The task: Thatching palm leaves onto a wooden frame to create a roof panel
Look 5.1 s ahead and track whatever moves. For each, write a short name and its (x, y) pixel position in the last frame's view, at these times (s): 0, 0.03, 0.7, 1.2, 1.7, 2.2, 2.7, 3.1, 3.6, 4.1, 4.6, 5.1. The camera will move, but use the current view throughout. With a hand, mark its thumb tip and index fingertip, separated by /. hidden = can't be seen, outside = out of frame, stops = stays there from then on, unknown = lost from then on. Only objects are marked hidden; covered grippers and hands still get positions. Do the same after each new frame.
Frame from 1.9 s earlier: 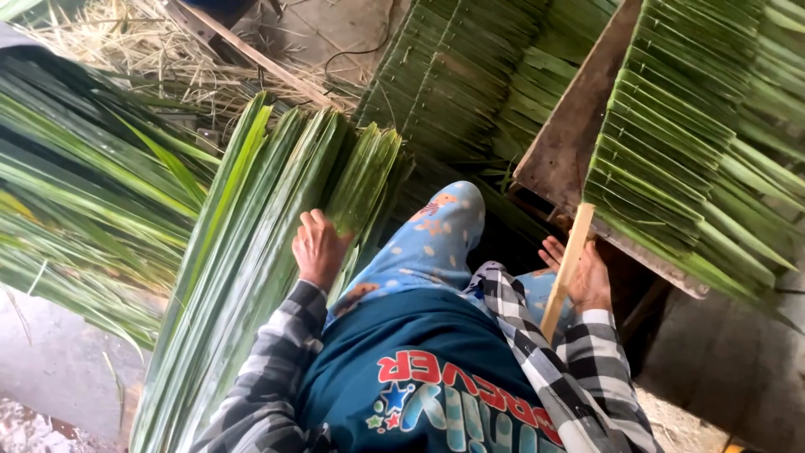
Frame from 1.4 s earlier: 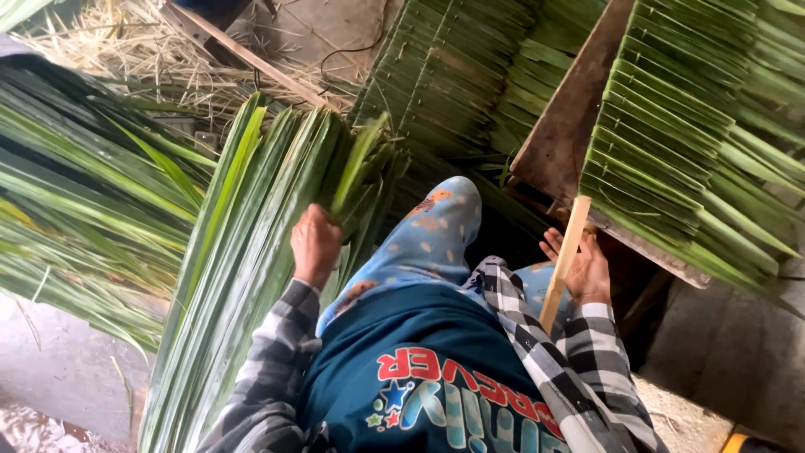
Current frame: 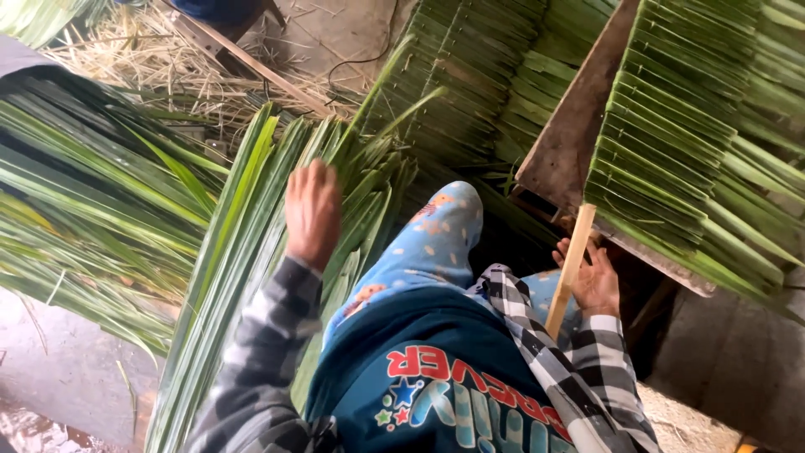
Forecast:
pair of long green palm leaves: (314, 189) (318, 176) (534, 144) (582, 191) (633, 224) (630, 220) (646, 229) (651, 233) (652, 240) (607, 234) (557, 257) (524, 219)
left hand: (333, 181)/(332, 177) (338, 173)/(339, 169) (551, 167)/(554, 158) (589, 222)/(590, 217) (607, 211)/(622, 189) (593, 181)/(598, 178) (610, 193)/(615, 195) (614, 200)/(617, 201) (619, 204)/(623, 205) (610, 214)/(619, 212) (577, 301)/(615, 273) (565, 255)/(594, 235)
right hand: (604, 245)/(588, 238) (603, 245)/(587, 239) (525, 246)/(528, 204) (618, 212)/(624, 193) (640, 246)/(707, 212) (625, 249)/(675, 225) (625, 250)/(676, 215) (633, 244)/(678, 216) (649, 245)/(679, 222) (648, 253)/(671, 237) (623, 303)/(644, 289) (599, 257)/(597, 255)

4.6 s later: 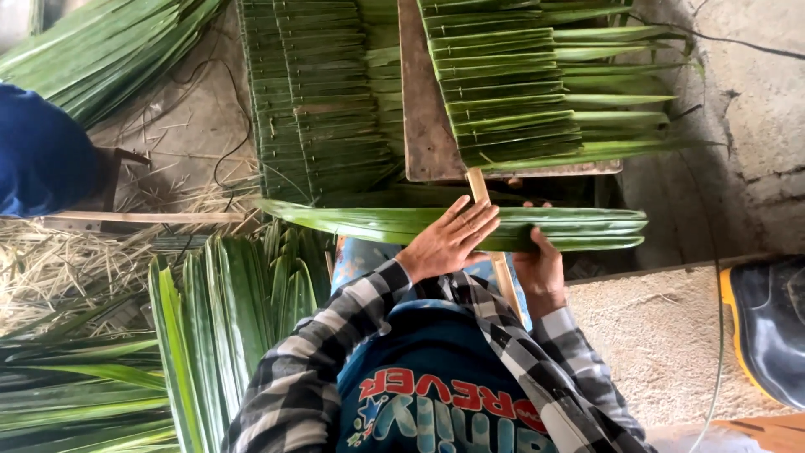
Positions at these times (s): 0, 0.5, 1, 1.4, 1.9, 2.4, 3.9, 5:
pair of long green palm leaves: (459, 226) (430, 201) (437, 202) (437, 205) (438, 205) (449, 206) (505, 189) (506, 184)
left hand: (494, 255)/(502, 217) (473, 215)/(483, 185) (476, 215)/(481, 186) (476, 216)/(480, 188) (455, 192)/(455, 189) (479, 192)/(468, 210) (475, 179)/(468, 184) (477, 186)/(476, 196)
right hand: (536, 229)/(548, 205) (514, 190)/(514, 187) (513, 181)/(510, 183) (498, 186)/(505, 193) (497, 188)/(510, 201) (496, 191)/(504, 205) (537, 158)/(526, 186) (538, 173)/(537, 193)

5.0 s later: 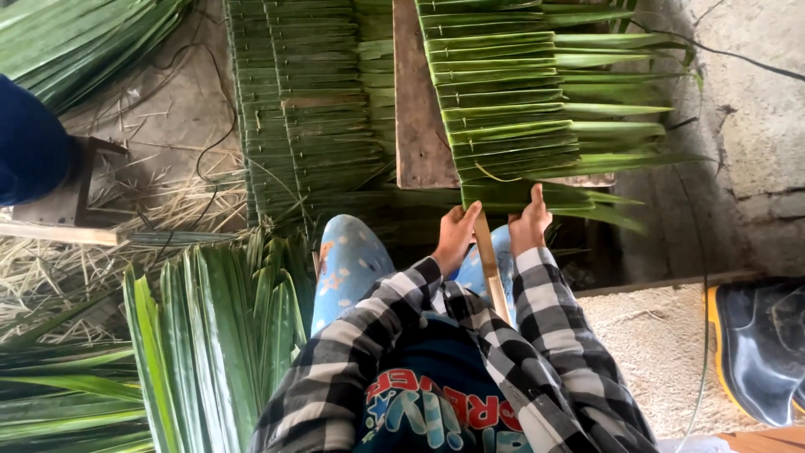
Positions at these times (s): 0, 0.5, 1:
left hand: (481, 202)/(479, 210) (458, 196)/(472, 204) (453, 189)/(465, 196)
right hand: (542, 185)/(539, 204) (542, 177)/(543, 195) (545, 173)/(547, 190)

